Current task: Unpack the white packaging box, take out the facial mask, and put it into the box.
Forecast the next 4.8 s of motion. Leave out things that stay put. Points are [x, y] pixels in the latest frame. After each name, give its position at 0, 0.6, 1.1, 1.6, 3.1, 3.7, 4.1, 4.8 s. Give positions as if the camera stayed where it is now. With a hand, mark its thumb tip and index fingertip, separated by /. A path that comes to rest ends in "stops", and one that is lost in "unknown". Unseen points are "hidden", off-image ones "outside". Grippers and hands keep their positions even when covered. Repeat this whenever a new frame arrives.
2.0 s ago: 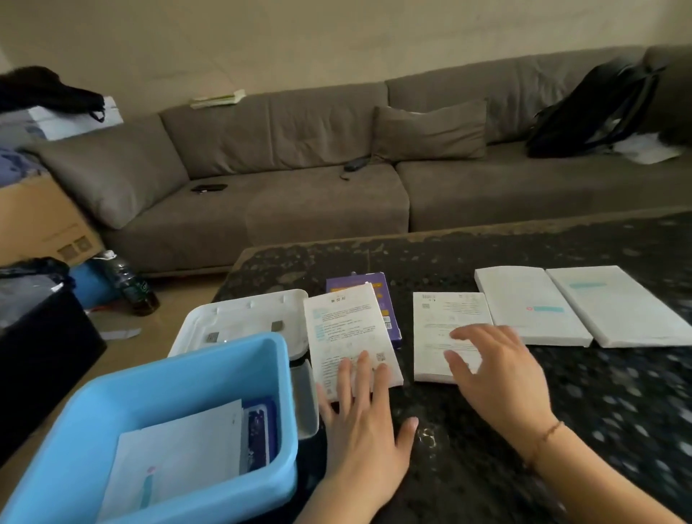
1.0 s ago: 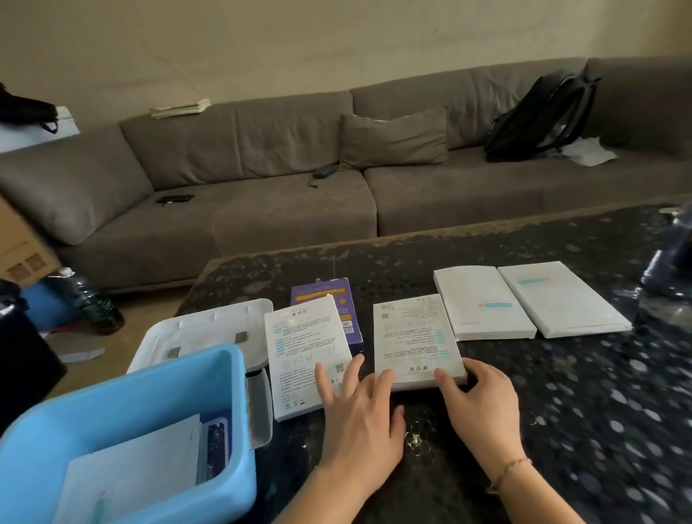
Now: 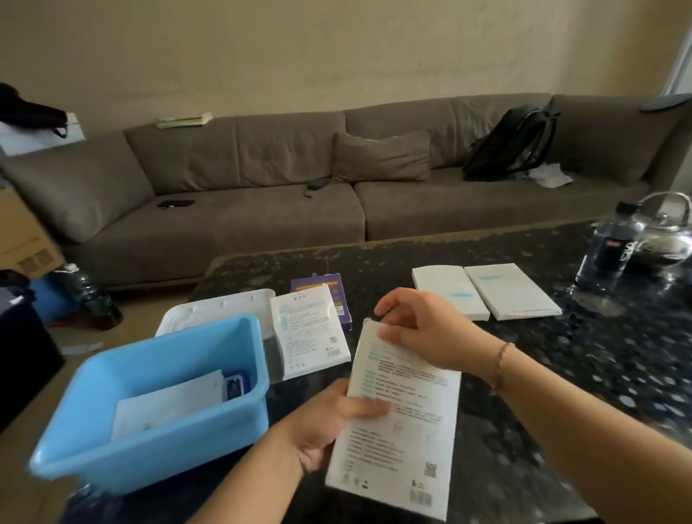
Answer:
white facial mask packaging box: [398, 416] [372, 433] [363, 435] [364, 430] [335, 443] [333, 455] [324, 458] [322, 459]
left hand: [396, 412]/[408, 397] [366, 427]/[384, 407] [362, 432]/[383, 413] [371, 422]/[384, 407] [341, 392]/[337, 394] [344, 395]/[335, 402] [335, 381]/[337, 385] [318, 415]/[318, 386]
right hand: [379, 328]/[372, 314] [365, 385]/[382, 346] [375, 366]/[382, 353] [377, 368]/[379, 366] [345, 336]/[344, 349] [359, 413]/[354, 411] [373, 409]/[386, 414] [378, 412]/[352, 408]

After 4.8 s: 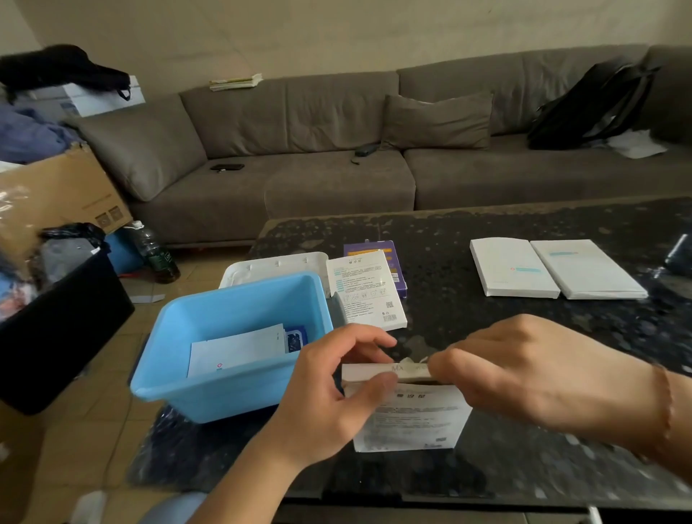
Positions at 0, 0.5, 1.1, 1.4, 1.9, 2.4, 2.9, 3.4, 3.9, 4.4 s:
white facial mask packaging box: [411, 411] [412, 403] [415, 414] [409, 413] [464, 357] [458, 347] [444, 344] [452, 342] [457, 358] [470, 349]
left hand: [401, 370]/[400, 342] [391, 347]/[403, 336] [356, 404]/[372, 415] [360, 420]/[371, 403] [407, 361]/[429, 337] [419, 353]/[439, 330] [415, 344]/[433, 321] [415, 337]/[431, 314] [423, 361]/[442, 339] [424, 359]/[442, 331]
right hand: [462, 374]/[437, 366] [448, 378]/[446, 335] [446, 366]/[456, 387] [452, 393]/[461, 367] [529, 347]/[532, 348] [479, 361]/[486, 377] [483, 388]/[483, 387] [493, 374]/[473, 364] [505, 375]/[486, 371] [490, 359]/[498, 388]

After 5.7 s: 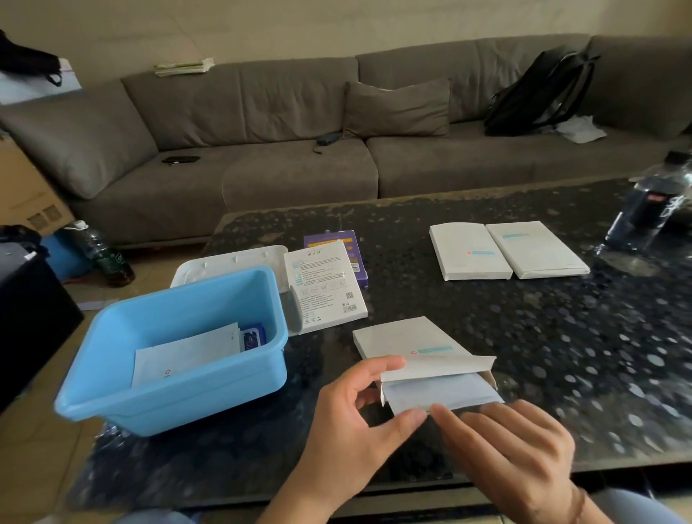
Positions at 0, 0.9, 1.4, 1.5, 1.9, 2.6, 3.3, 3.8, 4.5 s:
white facial mask packaging box: [419, 354] [410, 357] [391, 401] [391, 401] [391, 401] [391, 401] [391, 401] [391, 401] [407, 359]
white facial mask sachet: [443, 395] [441, 453] [376, 353] [311, 332] [119, 325] [157, 336] [180, 357] stops
left hand: [430, 413]/[411, 360] [398, 421]/[394, 397] [401, 399]/[318, 308] [422, 391]/[294, 286] [118, 318]/[94, 298] [114, 312]/[119, 290] [144, 346]/[156, 344] [178, 302]/[185, 295] [394, 405]/[391, 405]
right hand: [442, 416]/[438, 401] [463, 486]/[452, 488] [391, 285]/[387, 293] [316, 273]/[317, 285] [228, 270]/[259, 240] [211, 309]/[204, 286] [207, 365]/[225, 328] [195, 316]/[201, 280] [469, 392]/[468, 393]

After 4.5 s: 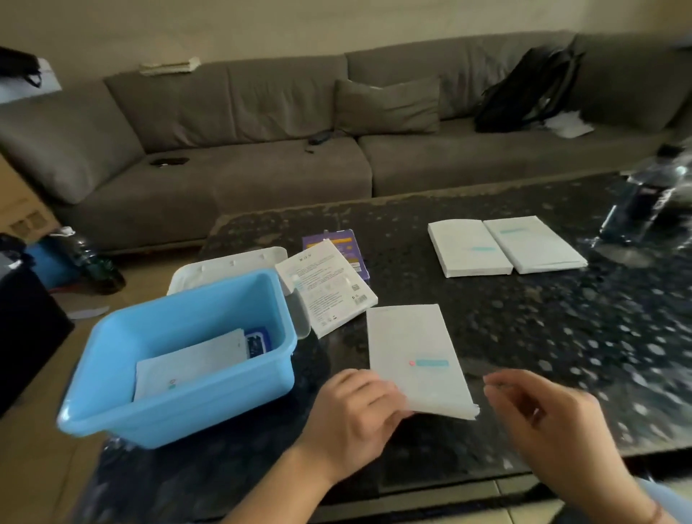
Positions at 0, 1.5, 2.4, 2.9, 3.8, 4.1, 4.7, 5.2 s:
white facial mask packaging box: [417, 359] [406, 317] [381, 349] [381, 349] [381, 349] [381, 349] [381, 349] [420, 352]
white facial mask sachet: hidden [433, 407] [152, 315] [178, 352] [194, 367] [194, 370] [187, 365] [187, 365]
left hand: [407, 405]/[403, 405] [394, 365]/[394, 364] [94, 295]/[142, 284] [125, 316]/[145, 315] [190, 346]/[190, 355] [185, 345]/[198, 351] [326, 365]/[325, 345] [408, 388]/[402, 391]
right hand: [483, 389]/[482, 390] [462, 338]/[453, 330] [220, 262]/[208, 227] [227, 319]/[210, 303] [233, 349]/[235, 323] [236, 345]/[226, 327] [328, 267]/[319, 258] [480, 387]/[478, 389]

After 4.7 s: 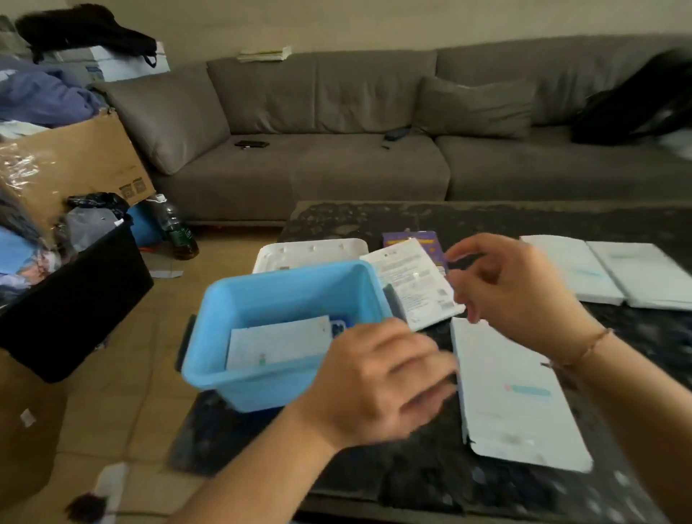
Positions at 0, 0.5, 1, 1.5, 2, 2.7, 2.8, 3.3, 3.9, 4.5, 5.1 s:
white facial mask packaging box: [515, 391] [532, 375] [548, 351] [522, 342] [519, 346] [513, 371] [507, 362] stops
white facial mask sachet: hidden hidden hidden hidden hidden [582, 467] [595, 455] [458, 362] [348, 292] [282, 338] [280, 344]
left hand: [449, 370]/[446, 350] [513, 410]/[503, 411] [530, 337]/[518, 351] [516, 335]/[506, 346] [526, 349]/[508, 357] [538, 445]/[528, 430] [528, 436]/[521, 401] unknown
right hand: [450, 269]/[442, 258] [616, 429]/[613, 431] [572, 377]/[594, 411] [559, 376]/[542, 363] [582, 429]/[573, 418] [635, 455]/[618, 452] [639, 426]/[626, 421] [445, 420]/[443, 430] [369, 249]/[360, 205] [306, 328]/[300, 301] [300, 341]/[312, 319]

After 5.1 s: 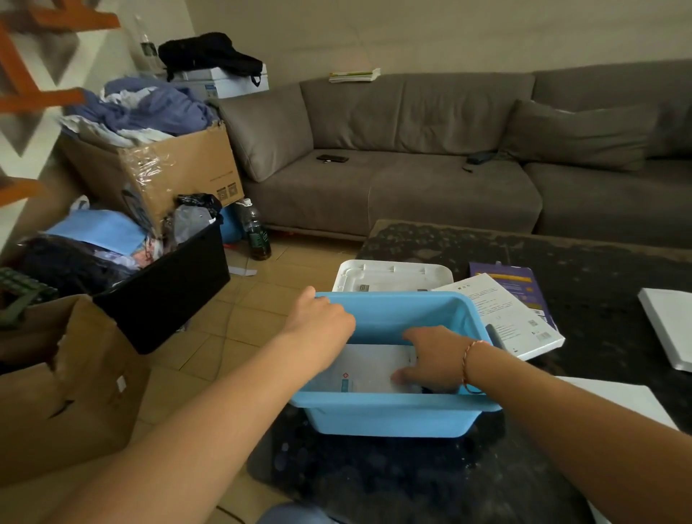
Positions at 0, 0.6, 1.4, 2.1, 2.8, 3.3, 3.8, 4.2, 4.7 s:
white facial mask packaging box: [622, 416] [622, 416] [638, 438] [628, 460] [597, 476] [610, 487] stops
white facial mask sachet: hidden hidden hidden hidden outside [591, 505] [457, 382] [394, 324] [382, 362]
left hand: [321, 325]/[332, 338] outside [691, 438]/[659, 446] outside/[665, 459] outside unknown
right hand: [388, 371]/[399, 349] outside outside outside outside unknown

